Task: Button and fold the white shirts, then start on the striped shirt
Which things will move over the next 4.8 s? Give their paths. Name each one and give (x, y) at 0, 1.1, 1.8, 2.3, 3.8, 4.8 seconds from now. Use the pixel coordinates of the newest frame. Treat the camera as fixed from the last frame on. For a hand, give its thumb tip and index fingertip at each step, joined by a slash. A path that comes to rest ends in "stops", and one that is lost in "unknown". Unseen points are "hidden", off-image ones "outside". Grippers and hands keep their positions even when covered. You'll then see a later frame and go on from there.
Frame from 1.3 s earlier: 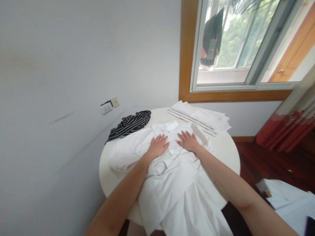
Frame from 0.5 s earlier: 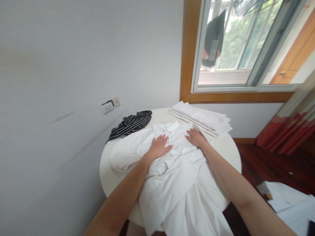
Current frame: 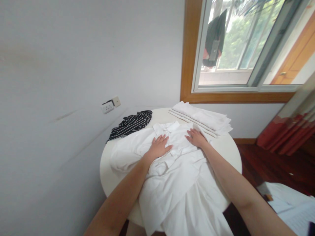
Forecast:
right hand: (186, 136)/(188, 131) (186, 136)/(188, 131) (176, 156)/(173, 153) (177, 162)/(178, 160) (194, 131)/(190, 129) (195, 133)/(192, 131)

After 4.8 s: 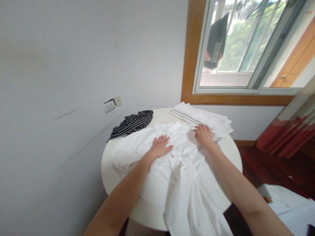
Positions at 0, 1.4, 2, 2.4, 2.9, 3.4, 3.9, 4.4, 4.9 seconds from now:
white button-up shirt: (177, 173) (176, 176) (172, 176) stops
left hand: (173, 146)/(170, 138) (171, 147)/(169, 146) (163, 136)/(165, 132) (162, 135)/(164, 133) (163, 135)/(165, 131) (165, 134)/(164, 132) (164, 134)/(164, 133) (166, 138)/(166, 133) (164, 137)/(166, 133)
right hand: (196, 133)/(193, 132) (177, 143)/(176, 143) (171, 135)/(168, 131) (172, 134)/(171, 133) (174, 133)/(173, 132) (169, 136)/(168, 134) (171, 134)/(171, 132) (176, 129)/(175, 127) (170, 135)/(167, 132)

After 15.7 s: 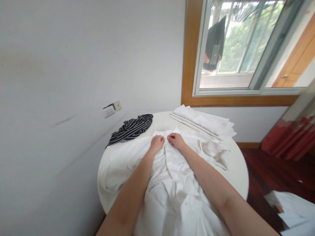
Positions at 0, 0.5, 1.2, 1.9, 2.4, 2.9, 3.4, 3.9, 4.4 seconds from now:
white button-up shirt: (172, 183) (172, 182) (172, 182) (173, 179) (173, 171) (173, 174) (175, 177) stops
left hand: (164, 139)/(164, 139) (164, 138)/(164, 138) (157, 134)/(157, 132) (155, 134)/(152, 134) (156, 130)/(154, 126) (162, 143)/(162, 139) unknown
right hand: (169, 138)/(167, 139) (168, 138)/(167, 139) (176, 133)/(172, 132) (178, 133)/(178, 131) (179, 130)/(178, 125) (169, 144)/(172, 137) unknown

